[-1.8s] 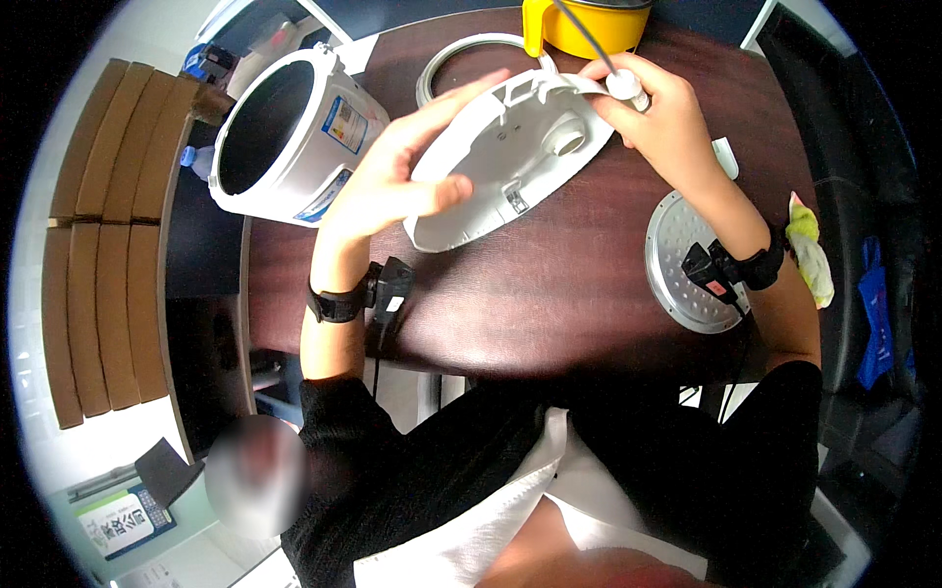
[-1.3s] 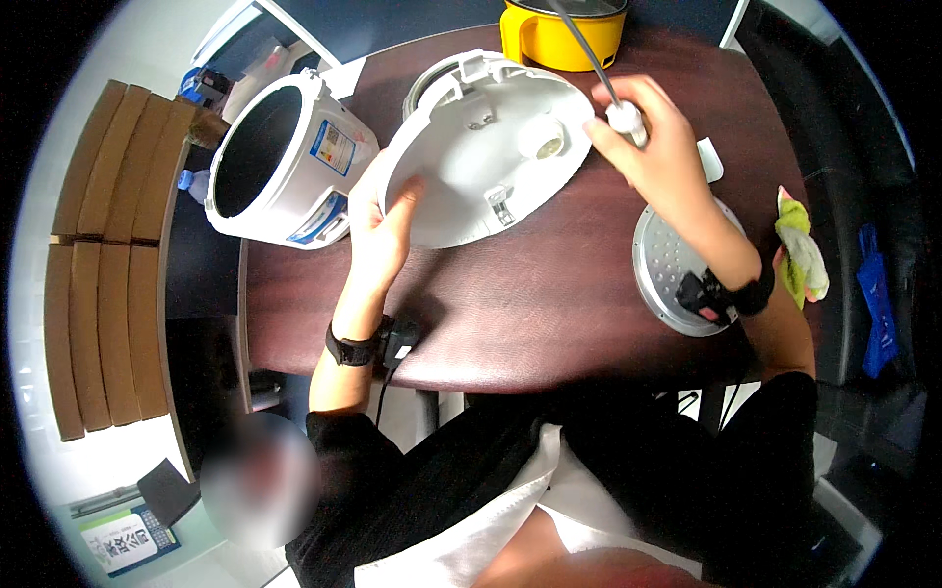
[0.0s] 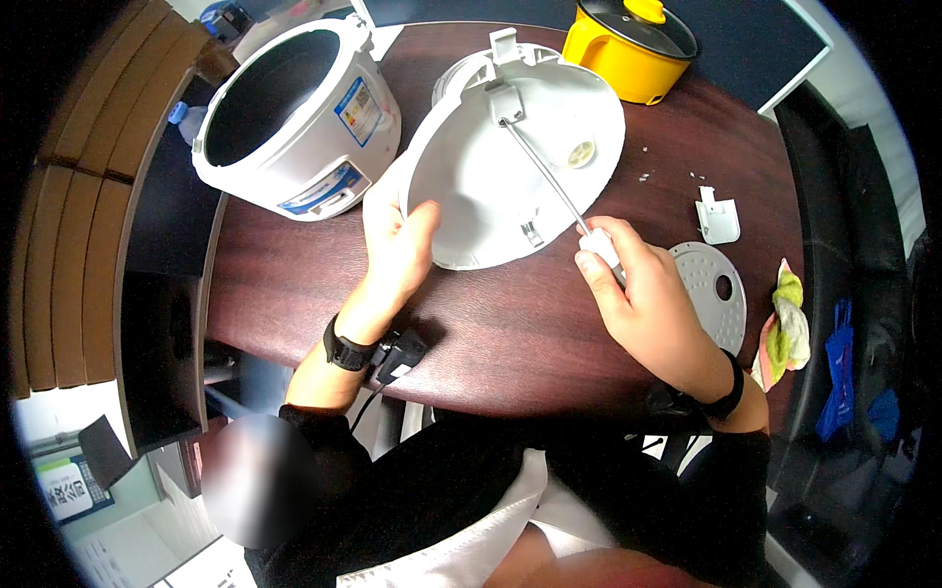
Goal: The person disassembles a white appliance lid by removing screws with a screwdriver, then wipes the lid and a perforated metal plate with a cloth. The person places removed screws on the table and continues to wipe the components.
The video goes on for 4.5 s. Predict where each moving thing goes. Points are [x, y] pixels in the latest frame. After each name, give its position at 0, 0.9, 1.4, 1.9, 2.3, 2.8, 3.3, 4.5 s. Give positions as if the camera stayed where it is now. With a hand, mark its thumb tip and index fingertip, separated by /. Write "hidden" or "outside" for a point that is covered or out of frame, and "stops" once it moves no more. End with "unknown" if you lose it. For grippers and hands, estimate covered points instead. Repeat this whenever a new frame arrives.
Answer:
white appliance lid: [512, 159] [509, 168] [495, 166] [501, 172] [486, 162] stops
grey and white screwdriver: [589, 235] [602, 233] [610, 215] [595, 238] [571, 232] [607, 191] [567, 237] [577, 243]
small metal screw: [502, 122] [504, 129] [487, 127] [497, 130] [479, 119] [481, 121] [478, 120] [475, 127]
small metal screw: [518, 115] [518, 121] [500, 118] [511, 120] [503, 117] [494, 112] stops
left hand: [428, 207]/[445, 157] [437, 217]/[451, 141] [431, 220]/[436, 142] [433, 223]/[441, 141] [433, 210]/[424, 130] stops
right hand: [584, 258]/[591, 228] [615, 252]/[601, 262] [615, 238]/[621, 231] [609, 253]/[597, 269] [588, 237]/[566, 274] [617, 217]/[639, 212] [588, 239]/[554, 282] [604, 239]/[573, 284]

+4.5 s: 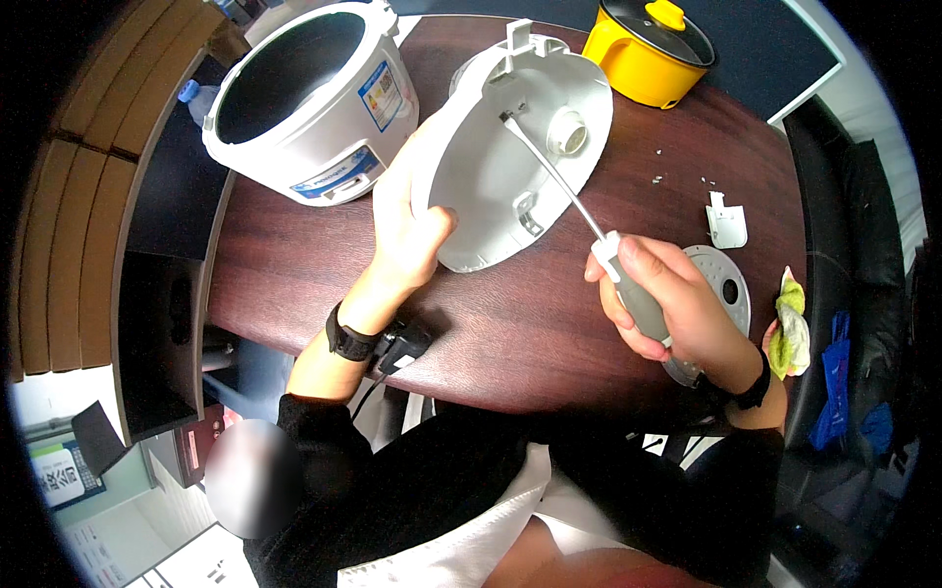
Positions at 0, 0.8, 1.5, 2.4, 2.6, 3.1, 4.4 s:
left hand: [457, 201]/[453, 120] [466, 213]/[456, 120] [454, 202]/[454, 117] [451, 220]/[456, 124] [455, 210]/[452, 121] [462, 230]/[464, 127] [471, 228]/[447, 107]

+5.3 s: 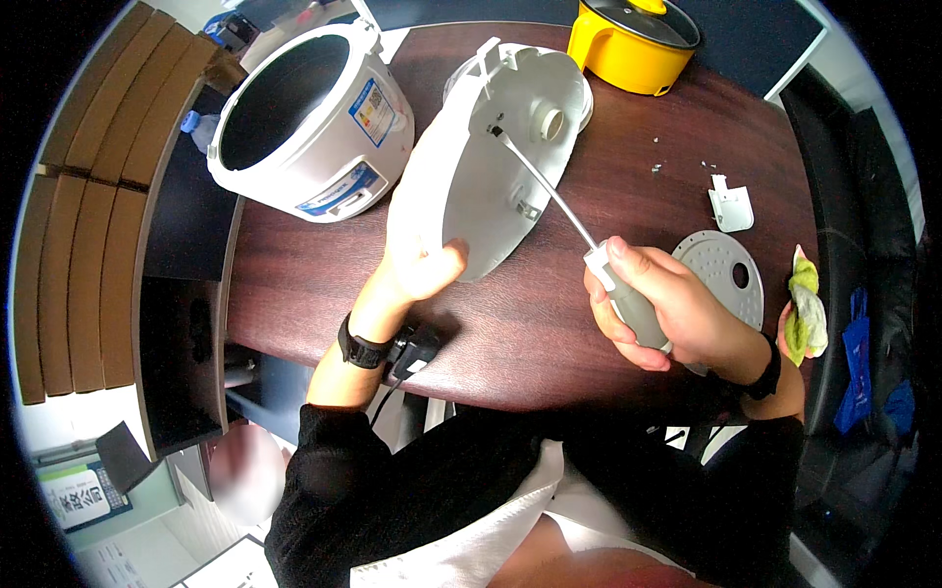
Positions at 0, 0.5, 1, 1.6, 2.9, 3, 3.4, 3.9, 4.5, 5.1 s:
white appliance lid: [503, 159] [505, 157] [500, 159] [499, 157] [484, 157] stops
grey and white screwdriver: [592, 247] [624, 185] [596, 232] [606, 203] [603, 275] stops
small metal screw: [493, 131] [489, 126] [489, 124] [484, 124] [473, 115] [470, 119] hidden hidden hidden hidden
small metal screw: [500, 118] [498, 114] [495, 113] [491, 112] [483, 105] hidden hidden hidden hidden hidden
left hand: [471, 248]/[458, 128] [453, 236]/[450, 135] [461, 229]/[447, 132] [465, 237]/[448, 122] [442, 216]/[429, 121] [442, 219]/[431, 119] [445, 221]/[441, 117] [449, 216]/[441, 112] stops
right hand: [616, 235]/[602, 306] [622, 212]/[658, 199] [615, 228]/[603, 276] [605, 221]/[629, 229] [503, 141]/[524, 135] [481, 129]/[502, 124] [483, 127]/[492, 116] [494, 125]/[492, 113] [501, 125]/[482, 108] [509, 129]/[501, 112]

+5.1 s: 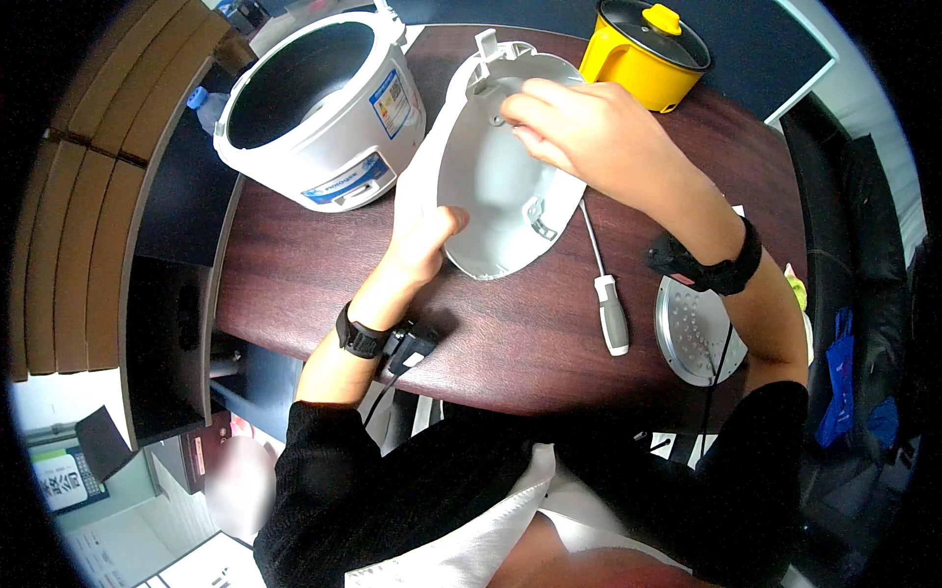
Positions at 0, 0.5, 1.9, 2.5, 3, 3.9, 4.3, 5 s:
white appliance lid: [500, 165] [513, 163] [512, 163] [509, 159] [520, 165] [512, 177] stops
grey and white screwdriver: [603, 281] [603, 281] [603, 281] [604, 279] [666, 246] [602, 236] [604, 235] [634, 197]
small metal screw: hidden [507, 111] [505, 111] [504, 111] [524, 119] [509, 136] stops
left hand: [465, 208]/[467, 109] [449, 208]/[466, 162] [454, 208]/[464, 144] [444, 191]/[464, 143] [439, 206]/[467, 139] [444, 206]/[474, 132] [448, 222]/[478, 127] [444, 224]/[477, 135]
right hand: [531, 134]/[525, 116] [731, 161]/[740, 167] [667, 187]/[672, 190] [600, 313]/[636, 303] [665, 278]/[652, 282] [620, 251]/[599, 275] [620, 251]/[601, 273] [646, 218]/[654, 210]

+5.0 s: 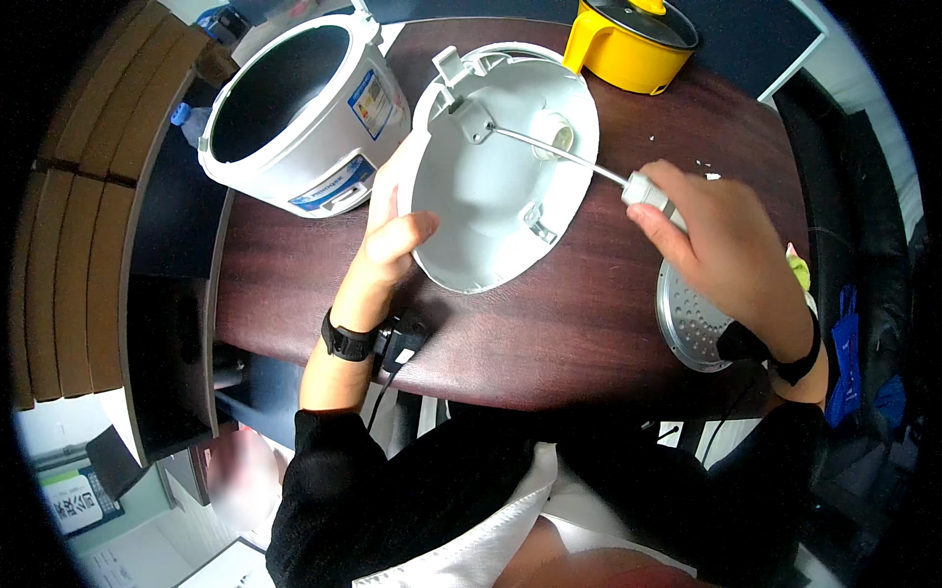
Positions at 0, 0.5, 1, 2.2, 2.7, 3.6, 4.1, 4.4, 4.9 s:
grey and white screwdriver: [624, 184] [586, 234] [609, 189] [596, 197] [597, 226] [610, 197] [600, 217] [598, 224] [607, 188]
left hand: [430, 223]/[461, 130] [452, 227]/[455, 109] [449, 226]/[452, 112] [450, 224]/[439, 105] [450, 225]/[439, 113] [457, 235]/[445, 113] [456, 227]/[442, 112] [456, 230]/[441, 113] [449, 223]/[435, 108]
right hand: [639, 206]/[648, 196] [611, 232]/[584, 287] [621, 199]/[633, 230] [609, 206]/[619, 240] [621, 215]/[605, 283] [623, 201]/[640, 234] [619, 206]/[615, 270] [615, 211]/[614, 281] [616, 193]/[632, 224]

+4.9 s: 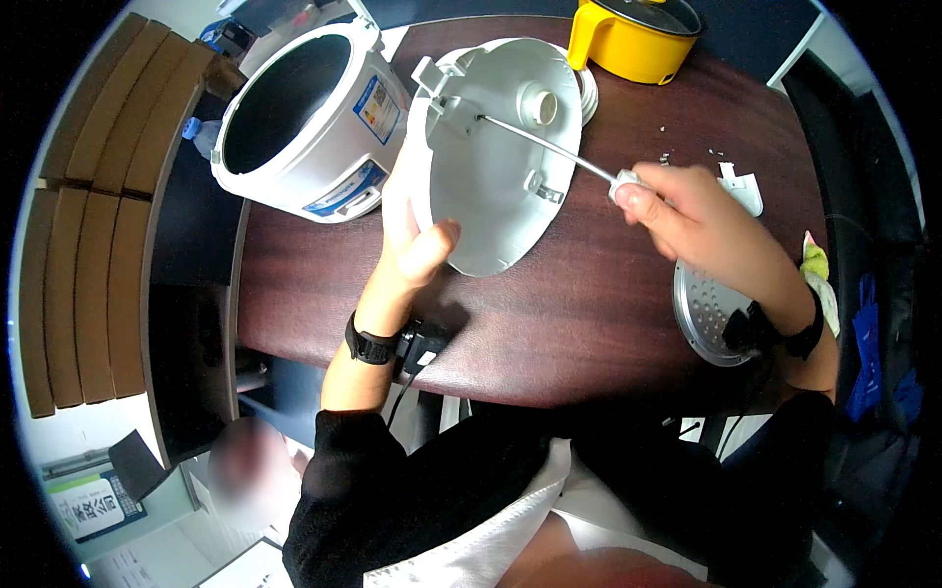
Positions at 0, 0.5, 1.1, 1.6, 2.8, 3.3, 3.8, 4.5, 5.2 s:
grey and white screwdriver: [612, 181] [608, 194] [604, 208] [627, 152] [668, 236] [626, 264] stops
right hand: [625, 186]/[644, 216] [617, 196]/[637, 246] [625, 196]/[628, 265] [631, 173]/[665, 177] [667, 243]/[689, 262] [572, 187]/[591, 179] [494, 125]/[501, 113] stops

